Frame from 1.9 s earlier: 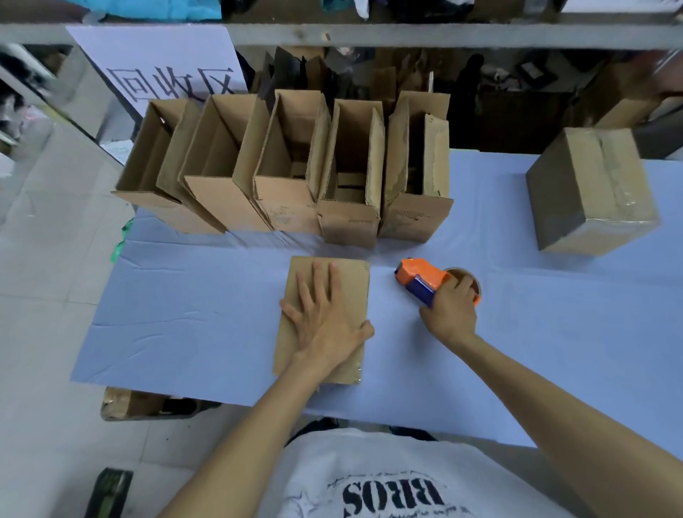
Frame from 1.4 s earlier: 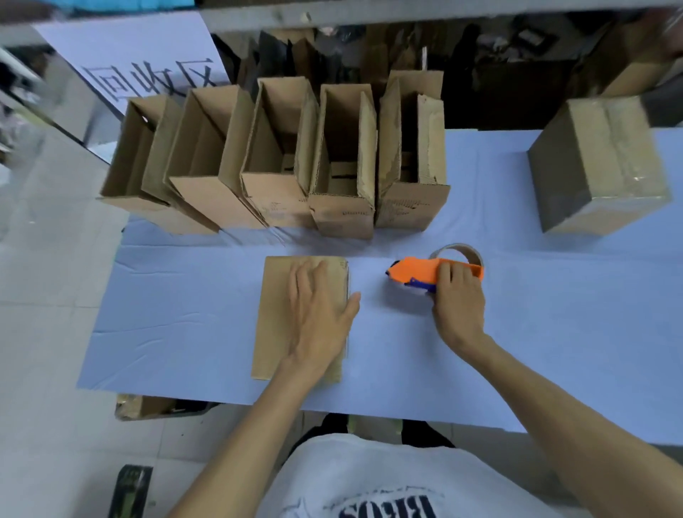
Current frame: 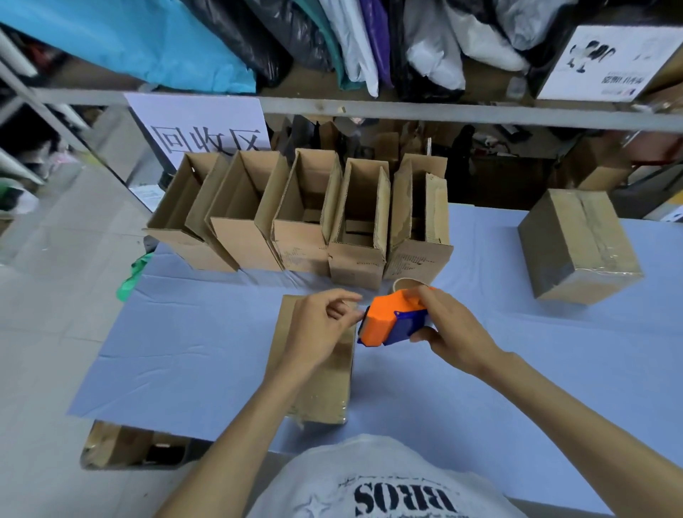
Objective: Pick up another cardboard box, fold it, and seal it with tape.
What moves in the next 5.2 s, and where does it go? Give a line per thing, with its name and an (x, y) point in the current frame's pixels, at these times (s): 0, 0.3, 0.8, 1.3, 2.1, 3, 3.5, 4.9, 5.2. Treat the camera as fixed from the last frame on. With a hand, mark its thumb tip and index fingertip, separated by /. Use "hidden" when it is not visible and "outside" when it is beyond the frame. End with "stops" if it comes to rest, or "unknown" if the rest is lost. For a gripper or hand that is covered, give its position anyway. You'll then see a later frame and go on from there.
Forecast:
taped brown cardboard box: (313, 361) (313, 361) (313, 361) (313, 361) (313, 361) (314, 359) (336, 359) (306, 352) (309, 355)
orange and blue tape dispenser: (395, 316) (400, 312) (398, 290) (418, 294) (415, 290) (415, 295) (420, 296) (413, 309) (404, 312)
left hand: (362, 310)/(362, 299) (357, 296)/(360, 303) (334, 290)/(341, 295) (346, 292)/(341, 297) (344, 290)/(339, 292) (344, 292)/(322, 270) (367, 322)/(337, 291) (338, 343)/(294, 279) (343, 349)/(301, 282)
right hand: (418, 331)/(405, 299) (390, 343)/(401, 293) (390, 315)/(401, 280) (408, 314)/(419, 278) (407, 312)/(417, 278) (402, 315)/(416, 281) (406, 313)/(416, 277) (393, 320)/(407, 287) (384, 327)/(405, 303)

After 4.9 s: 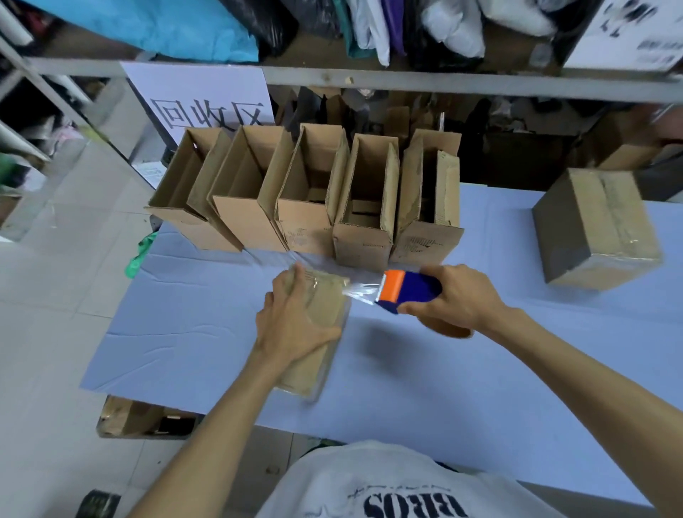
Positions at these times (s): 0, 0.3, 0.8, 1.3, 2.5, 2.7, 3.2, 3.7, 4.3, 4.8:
taped brown cardboard box: (309, 334) (313, 338) (310, 337) (311, 337) (371, 339) (375, 343) (376, 347) (377, 342) stops
orange and blue tape dispenser: (419, 295) (409, 296) (397, 292) (430, 297) (425, 347) stops
left hand: (342, 326)/(297, 261) (347, 332)/(305, 264) (351, 334)/(313, 265) (353, 332)/(312, 264) (349, 288)/(339, 273) (357, 302)/(347, 289) (356, 297)/(345, 300) (351, 285)/(346, 297) (360, 281)/(346, 269) (344, 272)/(347, 263)
right hand: (398, 305)/(413, 271) (389, 311)/(411, 287) (391, 302)/(400, 285) (438, 320)/(436, 303) (399, 286)/(408, 276) (401, 300)/(408, 290) (403, 294)/(414, 299) (401, 280)/(407, 288) (376, 283)/(394, 276) (395, 275)/(396, 281)

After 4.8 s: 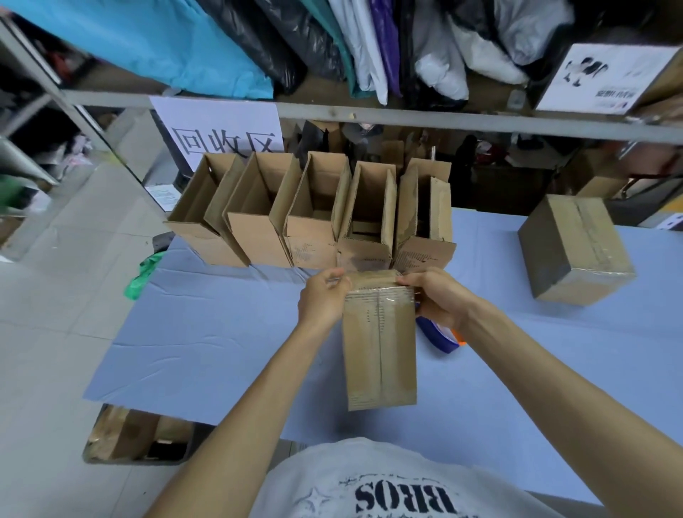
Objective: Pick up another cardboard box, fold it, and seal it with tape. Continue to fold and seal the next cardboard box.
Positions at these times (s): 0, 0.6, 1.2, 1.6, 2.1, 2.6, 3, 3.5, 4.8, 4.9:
taped brown cardboard box: (379, 341) (377, 340) (420, 336) (523, 303) (513, 238) (503, 239) (503, 240) (515, 237) (511, 241) (511, 241)
brown cardboard box with torn flaps: (424, 217) (424, 217) (424, 217) (424, 217) (424, 217) (424, 217) (425, 217) (447, 209) (362, 330) (364, 330)
left hand: (349, 279)/(352, 272) (349, 281)/(344, 275) (422, 339)/(389, 306) (546, 306)/(500, 259) (527, 239)/(490, 213) (513, 238)/(490, 212) (464, 212)/(451, 188) (469, 214)/(463, 198) (315, 312)/(304, 287) (320, 303)/(306, 285)
right hand: (396, 282)/(397, 286) (398, 283)/(387, 292) (431, 350)/(450, 322) (555, 309)/(559, 292) (554, 247)/(561, 218) (528, 250)/(543, 218) (528, 245)/(528, 221) (541, 245)/(543, 210) (417, 311)/(425, 303) (404, 295)/(428, 305)

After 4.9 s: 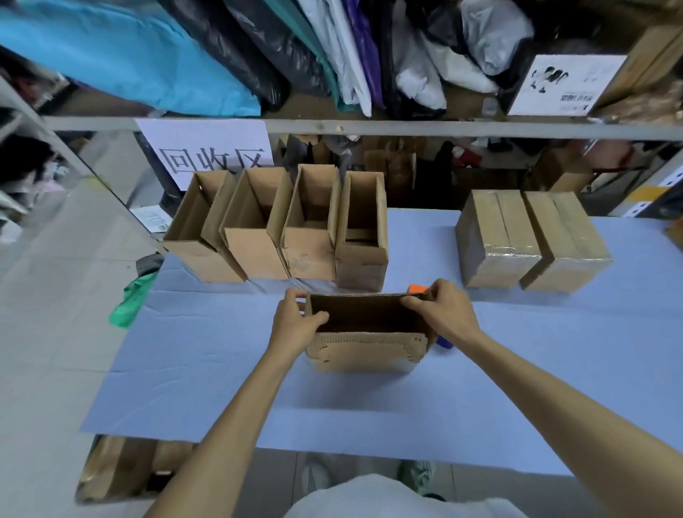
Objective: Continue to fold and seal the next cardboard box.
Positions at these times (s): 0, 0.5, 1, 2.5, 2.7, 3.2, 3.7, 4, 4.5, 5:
orange and blue tape dispenser: (433, 318) (433, 318) (433, 318) (433, 318) (433, 318) (439, 310) (475, 280) (455, 284) (425, 294) (430, 291)
brown cardboard box with torn flaps: (369, 333) (372, 327) (372, 318) (372, 323) (373, 321) (373, 322) (394, 322) (416, 323) stops
left hand: (325, 310)/(309, 294) (339, 322)/(313, 285) (338, 306)/(325, 293) (338, 309)/(318, 297) (336, 310)/(319, 297) (337, 317)/(319, 304) (358, 313)/(341, 303) (382, 306)/(367, 295) (386, 278)/(388, 284) (396, 274)/(396, 288)
right hand: (406, 295)/(430, 303) (399, 282)/(430, 293) (408, 281)/(415, 287) (405, 311)/(403, 304) (420, 299)/(428, 292) (430, 326)/(437, 317) (480, 285)/(485, 282) (461, 310)/(464, 277) (436, 317)/(433, 282) (442, 317)/(435, 278)

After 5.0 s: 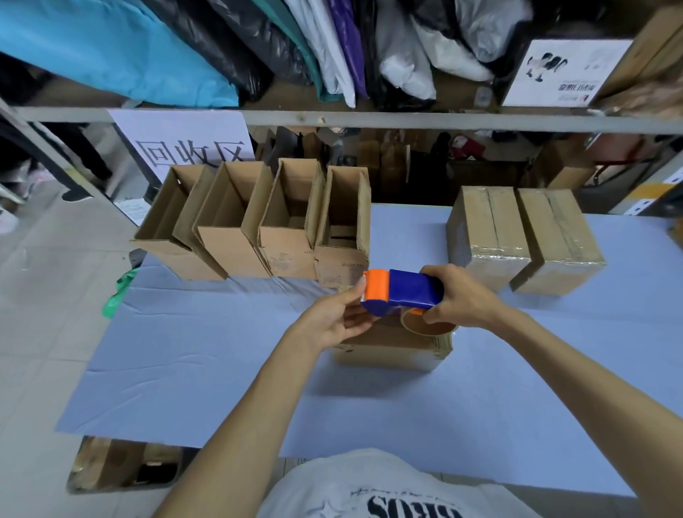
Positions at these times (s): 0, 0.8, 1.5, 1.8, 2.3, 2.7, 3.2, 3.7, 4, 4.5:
left hand: (369, 280)/(372, 293) (369, 297)/(378, 293) (371, 290)/(377, 288) (366, 294)/(372, 295) (362, 284)/(361, 287) (360, 285)/(358, 291) (307, 295)/(312, 303) (317, 303)/(318, 310) (315, 311)/(317, 318) (326, 321)/(328, 324)
right hand: (417, 325)/(412, 284) (426, 330)/(418, 288) (410, 318)/(418, 274) (413, 319)/(419, 273) (405, 315)/(411, 266) (403, 312)/(406, 267) (420, 318)/(422, 270) (411, 323)/(414, 278) (409, 324)/(413, 281) (404, 327)/(411, 287)

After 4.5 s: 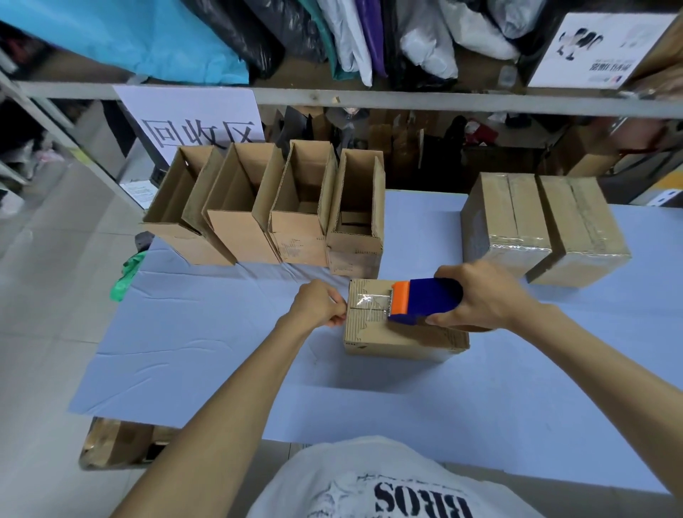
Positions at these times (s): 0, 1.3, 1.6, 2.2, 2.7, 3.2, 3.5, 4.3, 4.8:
orange and blue tape dispenser: (430, 300) (422, 301) (376, 298) (454, 301) (467, 309) (418, 308) (442, 308) (443, 294) (440, 305)
brown cardboard box with torn flaps: (403, 321) (401, 321) (365, 321) (366, 316) (369, 318) (319, 314) stops
left hand: (339, 310)/(341, 312) (358, 302)/(340, 311) (330, 297)/(307, 312) (324, 297)/(311, 300) (324, 297)/(306, 287) (372, 301)/(375, 295) (372, 303)/(373, 296) (382, 315)/(371, 296) (366, 304)/(376, 288)
right hand: (421, 318)/(429, 277) (407, 315)/(417, 274) (365, 310)/(372, 273) (451, 317)/(448, 276) (468, 334)/(464, 288) (414, 328)/(418, 294) (443, 331)/(442, 297) (447, 332)/(450, 298) (448, 332)/(440, 295)

